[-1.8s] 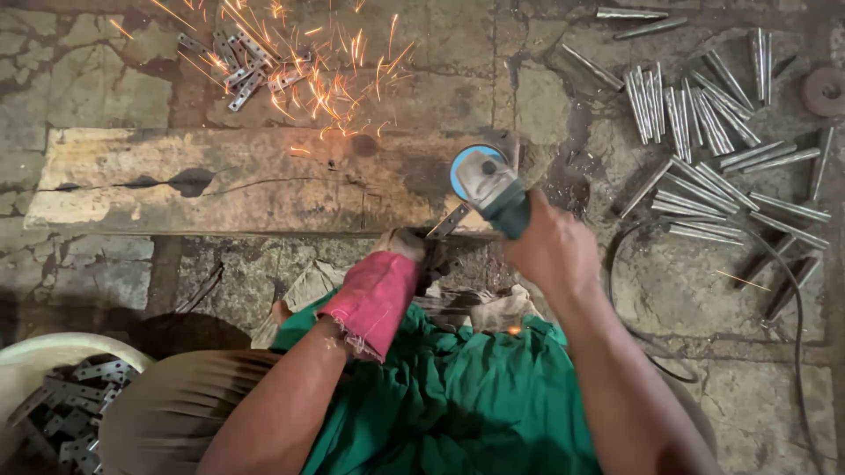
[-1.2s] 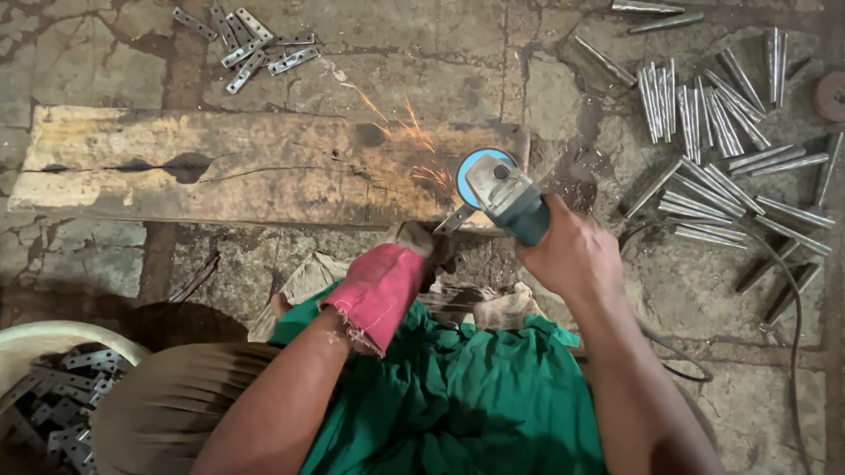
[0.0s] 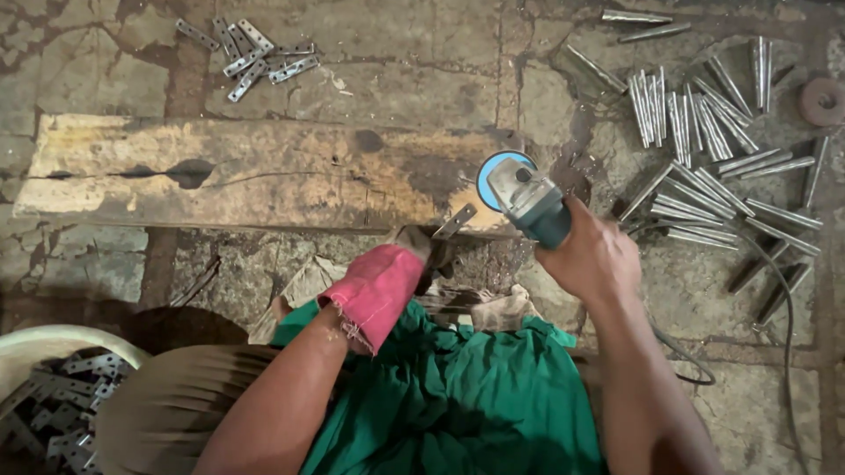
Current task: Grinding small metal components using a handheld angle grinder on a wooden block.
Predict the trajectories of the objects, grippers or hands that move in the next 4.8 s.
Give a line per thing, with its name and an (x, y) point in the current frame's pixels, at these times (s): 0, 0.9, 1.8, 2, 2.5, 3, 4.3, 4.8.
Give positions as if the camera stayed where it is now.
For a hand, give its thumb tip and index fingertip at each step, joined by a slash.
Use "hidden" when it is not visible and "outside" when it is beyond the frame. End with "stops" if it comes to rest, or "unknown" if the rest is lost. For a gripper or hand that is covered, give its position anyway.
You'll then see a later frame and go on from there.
angle grinder with blue disc: (539, 210) (495, 214) (533, 209) (535, 213) (553, 220) (548, 223) (558, 225) (539, 223)
left hand: (405, 269)/(415, 263) (414, 251)/(415, 249) (406, 259)/(412, 255) (415, 259)/(421, 255) (426, 258)/(430, 254) (435, 248)/(425, 256) (420, 268)/(423, 269) (404, 243)/(408, 233)
right hand: (539, 253)/(563, 203) (501, 251)/(522, 209) (534, 250)/(565, 201) (533, 256)/(566, 201) (551, 267)/(585, 210) (547, 265)/(575, 215) (549, 262)/(584, 213) (535, 265)/(568, 209)

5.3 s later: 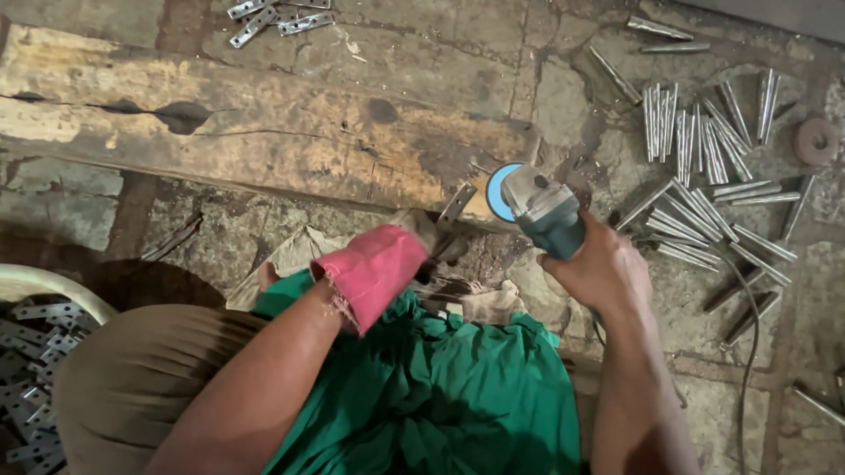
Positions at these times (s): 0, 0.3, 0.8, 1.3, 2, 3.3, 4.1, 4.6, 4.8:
angle grinder with blue disc: (552, 223) (542, 223) (530, 233) (550, 219) (536, 221) (536, 218) (507, 221) (570, 212) (562, 218)
small metal plate with holes: (454, 206) (465, 229) (461, 229) (464, 216) (464, 223) (467, 224) (456, 224) (464, 212) (465, 214)
left hand: (403, 252)/(408, 243) (402, 261)/(411, 256) (403, 255)/(414, 247) (412, 262)/(414, 262) (422, 261)/(418, 270) (415, 254)/(424, 238) (410, 244)/(414, 234) (409, 258)/(408, 261) (410, 275)/(406, 278)
right hand: (543, 262)/(583, 209) (536, 264)/(576, 208) (524, 269)/(563, 217) (543, 259)/(581, 211) (534, 262)/(569, 209) (535, 254)/(567, 215) (507, 258)/(531, 218) (560, 252)/(596, 208) (546, 257)/(575, 215)

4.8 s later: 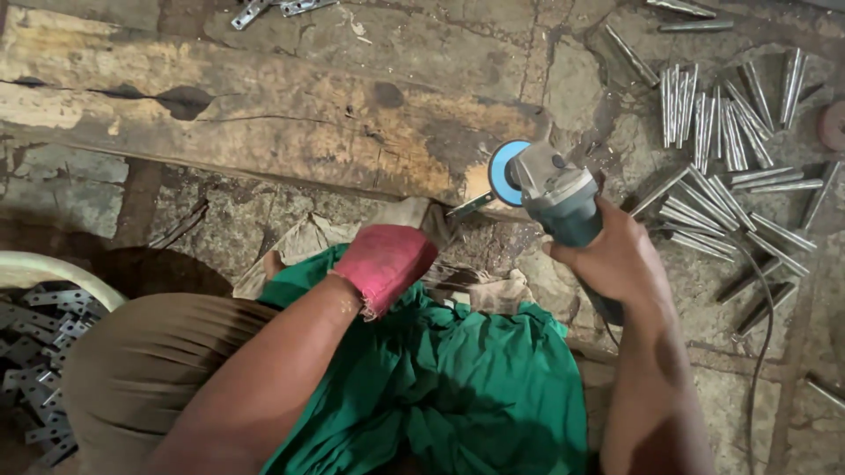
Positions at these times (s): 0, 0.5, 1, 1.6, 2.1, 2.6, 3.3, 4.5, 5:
angle grinder with blue disc: (568, 211) (568, 226) (560, 223) (531, 213) (524, 228) (583, 197) (528, 216) (563, 201) (526, 220)
small metal plate with holes: (469, 206) (465, 206) (463, 206) (463, 219) (457, 223) (480, 201) (463, 209) (472, 201) (455, 209)
left hand: (412, 267)/(408, 269) (413, 268)/(408, 270) (410, 263)/(409, 267) (418, 245)/(420, 243) (415, 254)/(426, 241) (437, 242)/(432, 243) (450, 227)/(437, 228) (438, 226)/(429, 227) (417, 250)/(408, 250)
right hand: (551, 250)/(581, 208) (553, 267)/(579, 238) (550, 260)/(581, 222) (526, 250)/(564, 201) (520, 269)/(556, 214) (574, 238)/(616, 197) (534, 256)/(561, 209) (552, 239)/(594, 188) (531, 258)/(553, 211)

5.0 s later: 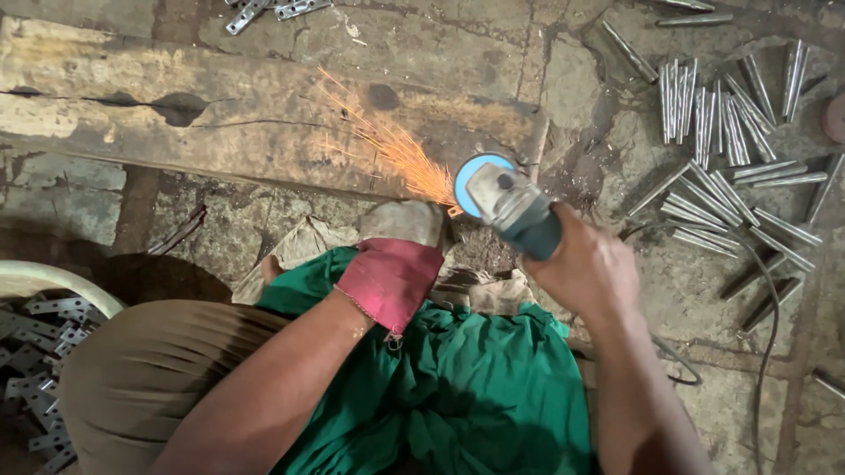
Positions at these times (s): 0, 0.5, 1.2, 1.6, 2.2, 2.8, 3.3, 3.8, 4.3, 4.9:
angle grinder with blue disc: (526, 220) (572, 195) (546, 191) (546, 201) (561, 178) (602, 165) (663, 162) (740, 171) (804, 209) (796, 229)
small metal plate with holes: (454, 211) (469, 198) (456, 190) (459, 190) (466, 151) outside stops
left hand: (417, 253)/(408, 253) (412, 255)/(431, 248) (418, 237)/(425, 233) (421, 241)/(429, 238) (408, 206)/(407, 214) (441, 181)/(438, 185) (407, 157)/(406, 160) (406, 192)/(399, 202) (420, 283)/(419, 264) (421, 269)/(417, 262)
right hand: (532, 260)/(554, 211) (563, 237)/(607, 182) (536, 227)/(576, 185) (539, 241)/(579, 186) (541, 214)/(581, 172) (567, 188)/(583, 165) (645, 185)/(629, 145) (731, 185)/(711, 150) (780, 225)/(756, 172) (780, 244)/(754, 190)

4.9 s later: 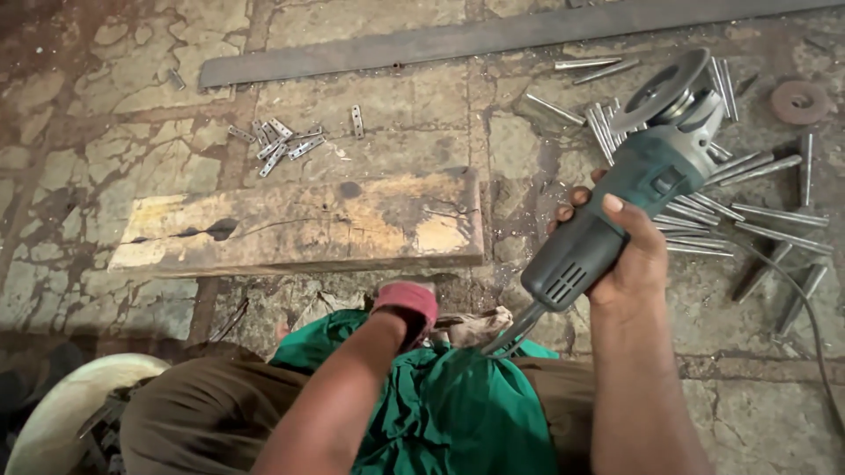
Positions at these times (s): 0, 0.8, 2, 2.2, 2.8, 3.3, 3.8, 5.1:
angle grinder with blue disc: (634, 191) (621, 190) (610, 196) (601, 194) (556, 169) (473, 222) (451, 226) (455, 240)
small metal plate with holes: hidden (384, 228) (405, 251) (410, 252) (430, 247) (421, 242) (416, 243) (425, 254)
left hand: (417, 319)/(416, 316) (360, 267)/(378, 261) (402, 284)/(407, 281) (405, 265)/(417, 273) (432, 263)/(438, 281) (398, 284)/(410, 277) (398, 288)/(403, 289) (401, 295)/(405, 298)
right hand: (611, 205)/(601, 175) (595, 206)/(589, 173) (576, 214)/(584, 187) (565, 208)/(583, 182) (542, 211)/(581, 182) (476, 258)/(500, 209) (447, 255)/(476, 220) (459, 264)/(480, 230)

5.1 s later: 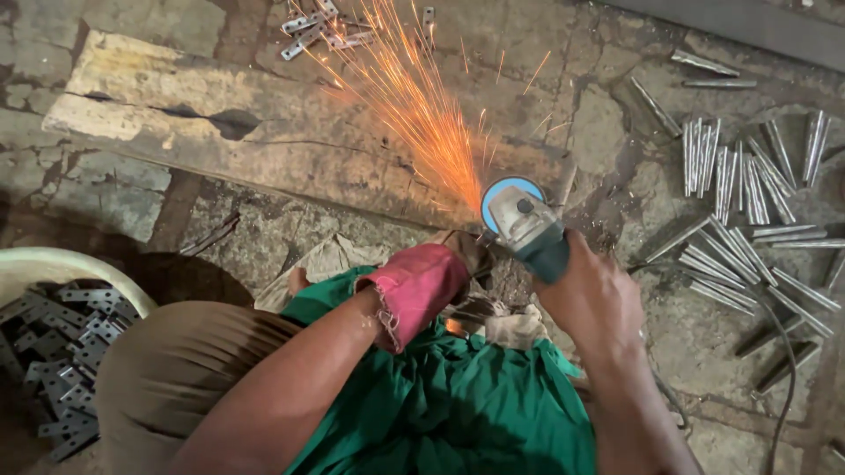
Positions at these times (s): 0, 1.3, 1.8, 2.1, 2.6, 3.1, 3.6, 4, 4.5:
angle grinder with blue disc: (537, 241) (567, 234) (547, 233) (546, 246) (549, 250) (572, 228) (567, 241) (556, 236) (532, 229)
left hand: (448, 281)/(449, 283) (451, 272)/(467, 263) (443, 277)/(457, 268) (449, 276)/(470, 264) (442, 277)/(464, 267) (445, 264)/(473, 252) (437, 271)/(455, 264) (442, 263)/(468, 253) (431, 271)/(444, 265)
right hand: (537, 274)/(571, 240) (556, 273)/(597, 231) (542, 269)/(580, 235) (546, 281)/(581, 243) (548, 287)/(582, 253) (561, 266)/(603, 225) (564, 282)/(601, 235) (552, 274)/(587, 239) (532, 269)/(564, 233)

